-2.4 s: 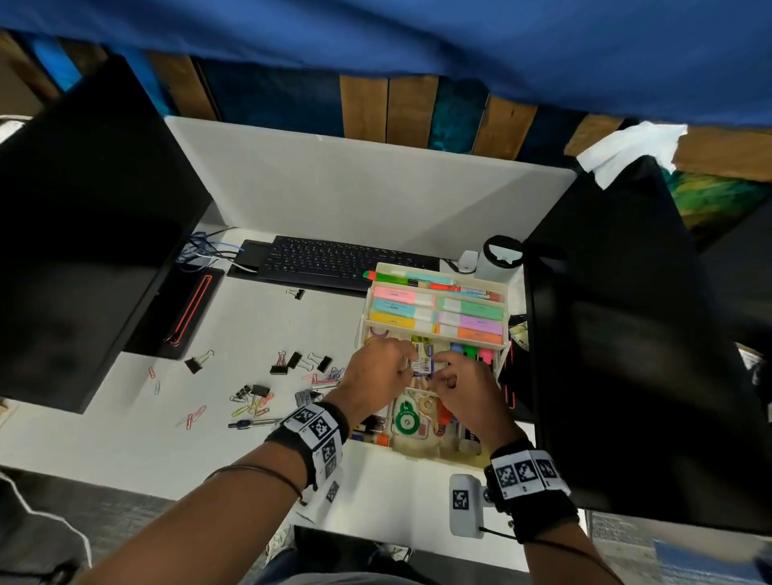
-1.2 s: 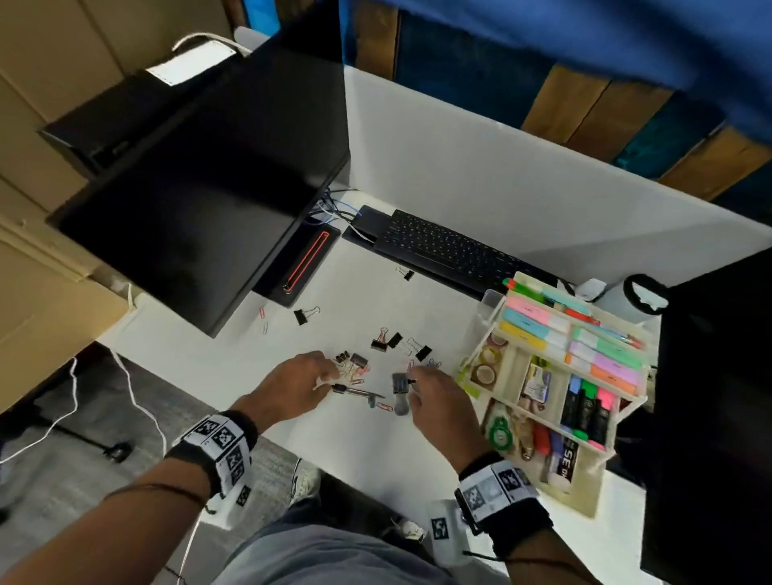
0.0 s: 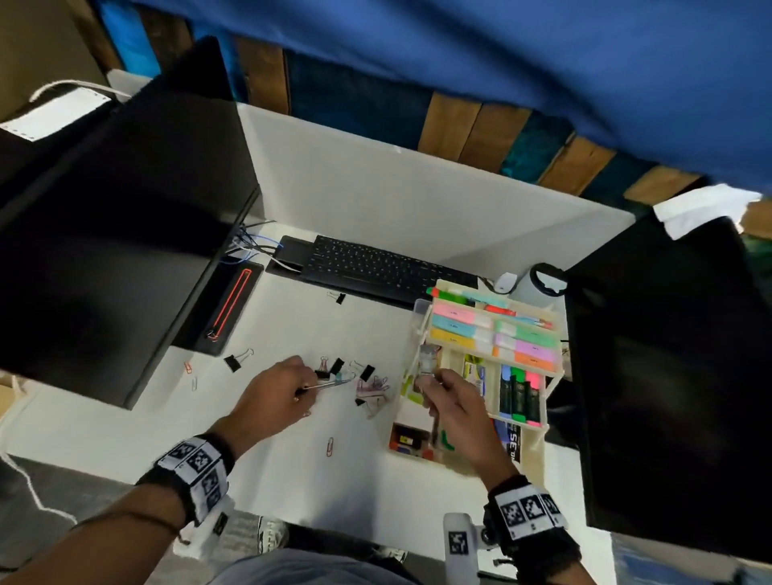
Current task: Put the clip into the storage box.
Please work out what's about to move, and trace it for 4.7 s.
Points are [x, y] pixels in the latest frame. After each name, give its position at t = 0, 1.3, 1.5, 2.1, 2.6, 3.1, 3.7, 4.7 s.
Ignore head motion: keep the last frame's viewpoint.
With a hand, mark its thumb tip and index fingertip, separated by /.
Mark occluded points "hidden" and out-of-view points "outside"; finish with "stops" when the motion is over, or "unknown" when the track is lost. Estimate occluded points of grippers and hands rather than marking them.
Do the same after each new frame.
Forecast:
metal drawing compass: [326, 384] [517, 302] [522, 311] stops
small clear plastic case: [428, 359] [531, 404] [517, 394] [497, 391] hidden hidden hidden hidden
left hand: [313, 394]/[313, 396] [524, 310]/[527, 302] [492, 340]/[504, 333] [451, 419]/[462, 416] [438, 420]/[451, 416] [319, 431]/[331, 412] [240, 445]/[247, 407] [223, 391]/[242, 381]
right hand: [425, 377]/[419, 388] [526, 413]/[528, 406] [506, 403]/[517, 398] [492, 402]/[494, 391] [493, 389]/[494, 376] [437, 418]/[433, 413] [329, 457]/[333, 432] [306, 418]/[294, 401]

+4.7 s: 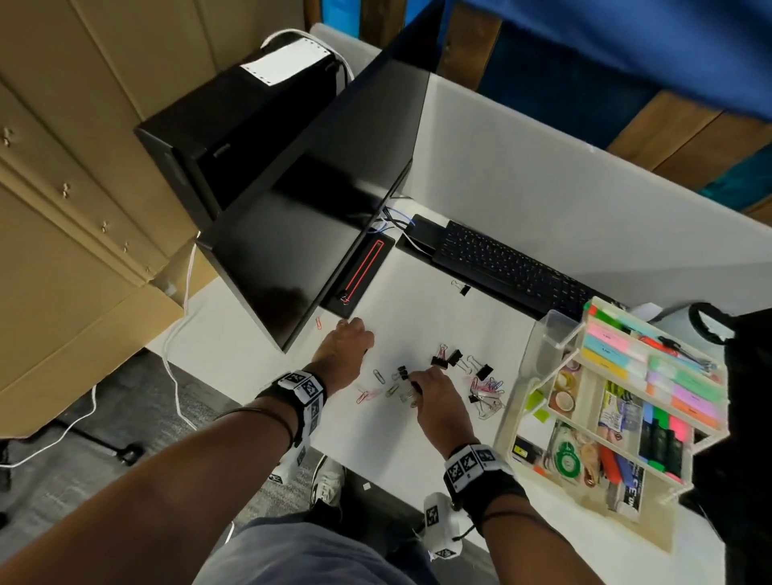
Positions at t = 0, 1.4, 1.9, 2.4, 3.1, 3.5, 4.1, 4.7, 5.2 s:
black binder clip: [416, 386] [439, 363] [427, 364] [427, 380] [593, 437] [648, 500] [720, 506] hidden hidden
small black binder clip: [403, 373] [403, 373] [403, 373] [403, 373] [429, 376] [519, 438] [587, 483] hidden hidden
black binder clip: [439, 362] [454, 361] hidden hidden [625, 467] [683, 529] hidden hidden hidden
left hand: [350, 355]/[367, 349] [365, 376]/[384, 349] [388, 364]/[386, 357] [405, 378]/[397, 363] [437, 386]/[430, 377] [525, 453]/[525, 442] [600, 502]/[587, 492] [585, 498]/[570, 490] [572, 481]/[574, 483]
right hand: [421, 401]/[410, 382] [444, 370]/[443, 357] [426, 371]/[428, 357] [418, 391]/[429, 382] [588, 450]/[600, 444] [638, 509]/[660, 514] [717, 516]/[731, 518] [684, 490]/[688, 493] [701, 483]/[696, 480]

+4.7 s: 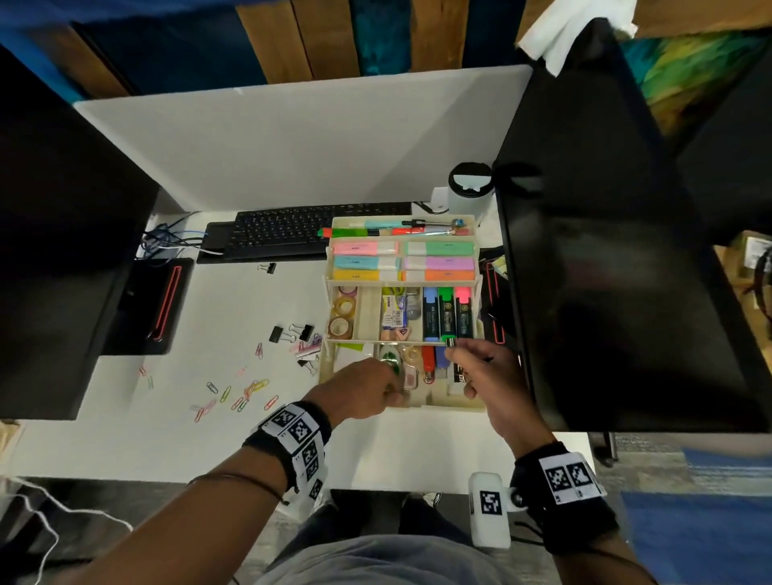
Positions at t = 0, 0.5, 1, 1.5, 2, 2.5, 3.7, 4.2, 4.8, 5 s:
black binder clip: [276, 334] [276, 334] [276, 334] [276, 334] [276, 334] hidden [222, 312] hidden hidden hidden
black binder clip: [306, 333] [306, 333] [306, 333] [306, 333] [306, 333] [306, 333] [258, 350] [299, 400] [383, 386] [397, 383]
small black binder clip: [270, 268] [270, 268] [270, 268] [270, 268] [270, 268] [270, 268] [270, 268] [274, 274] [276, 312] [276, 321]
left hand: [402, 399]/[398, 398] [388, 390]/[396, 390] [396, 417]/[413, 381] [344, 415]/[359, 389] [267, 396]/[275, 376] [264, 358]/[283, 344] [211, 308]/[215, 315] [269, 286]/[269, 272] [264, 322]/[267, 304] [262, 320]/[263, 322]
right hand: [448, 351]/[447, 352] [461, 336]/[459, 336] [426, 366]/[425, 370] [392, 392]/[409, 400] [400, 363]/[414, 375] [332, 375]/[326, 381] [255, 358]/[252, 356] [295, 413]/[285, 396] [377, 393]/[365, 388] [391, 387]/[382, 383]

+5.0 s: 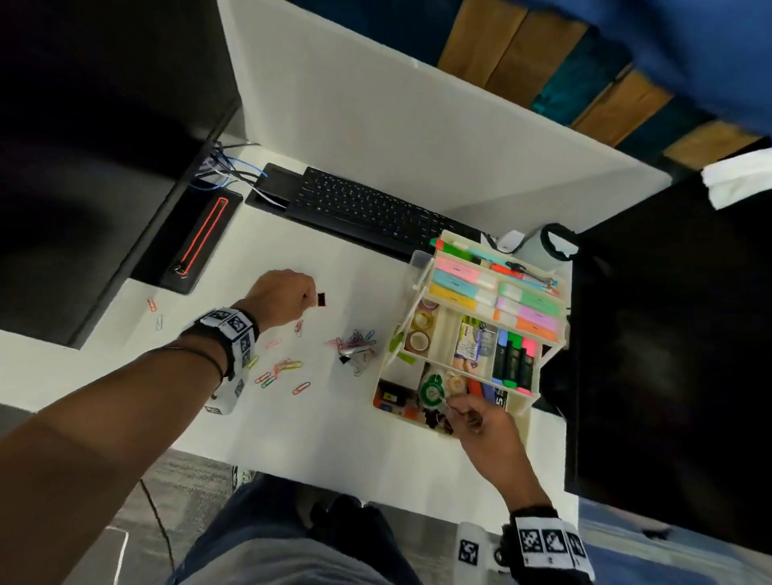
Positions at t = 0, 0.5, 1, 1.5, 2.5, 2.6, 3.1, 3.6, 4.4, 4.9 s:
black binder clip: [456, 414] [449, 421] [462, 418] [473, 427] hidden hidden hidden hidden hidden hidden
small black binder clip: [320, 299] [315, 327] [429, 402] [446, 410] hidden hidden hidden hidden hidden hidden
small black binder clip: [344, 358] [344, 358] [344, 358] [344, 358] [341, 362] [338, 359] [325, 367] [449, 420] [446, 424] hidden
left hand: [312, 295]/[308, 297] [307, 329]/[302, 334] [436, 418]/[435, 417] [452, 431]/[458, 413] [208, 418]/[216, 399] [208, 408]/[216, 389] [334, 391]/[346, 361] [455, 432]/[444, 416] [433, 420]/[445, 413] [280, 376]/[283, 349]
right hand: [449, 415]/[444, 410] [454, 428]/[447, 424] [472, 427]/[462, 422] [487, 430]/[482, 425] [353, 388]/[345, 379] [341, 370]/[340, 366] [349, 361]/[344, 359] [461, 406]/[455, 405] [488, 427]/[482, 429] [388, 378]/[389, 374]

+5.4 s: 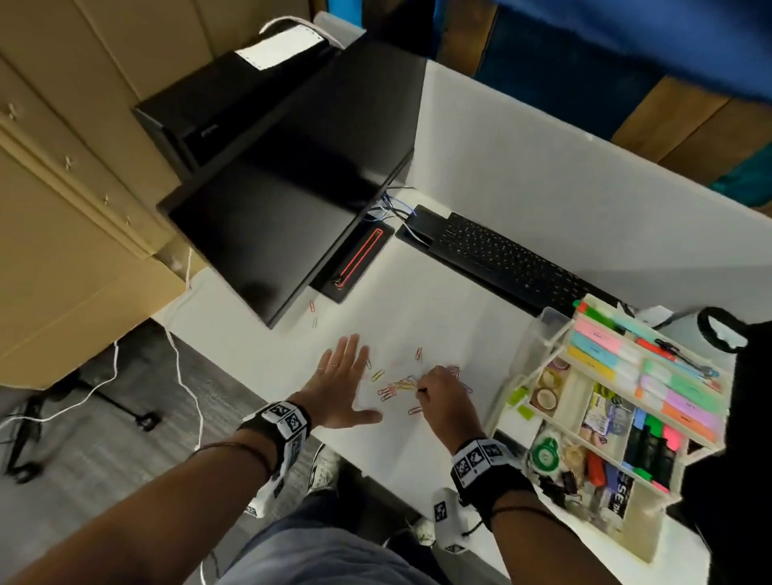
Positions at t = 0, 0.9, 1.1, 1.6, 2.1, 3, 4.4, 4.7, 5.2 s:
small black binder clip: [421, 390] [540, 428] [577, 461] [549, 481] [551, 484] hidden hidden hidden hidden
bunch of colored paper clips: [397, 387] [421, 398] [444, 391] [447, 392] [457, 397] [417, 406] [594, 407] [588, 395] [576, 393]
left hand: [383, 416]/[364, 346] [431, 423]/[420, 359] [450, 434]/[439, 370] [454, 440]/[444, 372] [453, 426]/[465, 386] [404, 424]/[432, 374] [491, 400]/[496, 405] [500, 402]/[505, 409] [575, 408]/[583, 417]
right hand: [422, 395]/[421, 395] [526, 424]/[530, 423] [570, 464]/[577, 461] [558, 491]/[555, 489] [557, 492]/[555, 484] [413, 421]/[435, 386] [585, 410]/[590, 403] [579, 400]/[588, 394] [597, 415]/[611, 401]

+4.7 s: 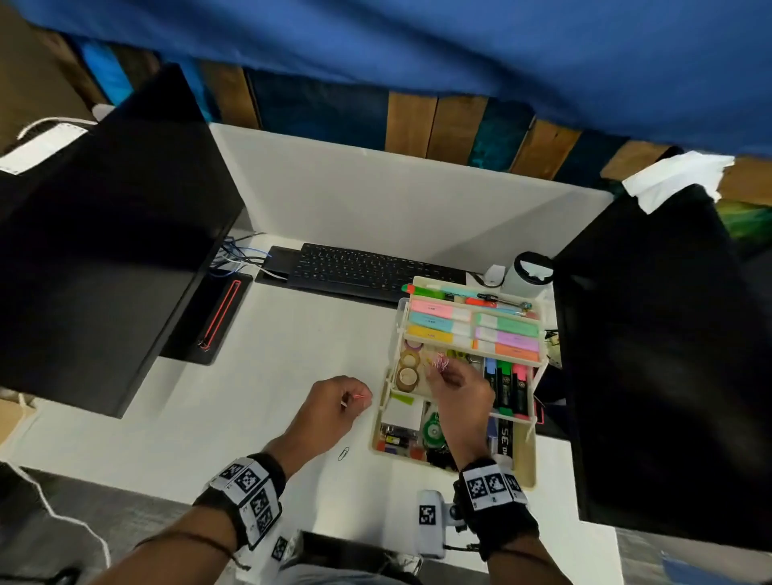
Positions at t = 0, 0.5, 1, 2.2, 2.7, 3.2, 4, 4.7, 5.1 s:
dark paper clip: [344, 454] [344, 454] [344, 454] [314, 431] [310, 424] [311, 420] [318, 428] [325, 435] [325, 435]
left hand: [365, 399]/[370, 403] [426, 378]/[432, 383] [359, 377]/[367, 369] [261, 455]/[262, 453] [261, 456]/[257, 450] [258, 434]/[255, 430] [389, 376]/[388, 371] [292, 389]/[296, 382] [260, 474]/[255, 455]
right hand: [428, 370]/[433, 361] [449, 376]/[455, 360] [462, 397]/[460, 388] [324, 446]/[314, 424] [315, 421]/[318, 425] [313, 420]/[316, 408] [429, 376]/[430, 373] [382, 417]/[378, 411] [307, 459]/[335, 446]

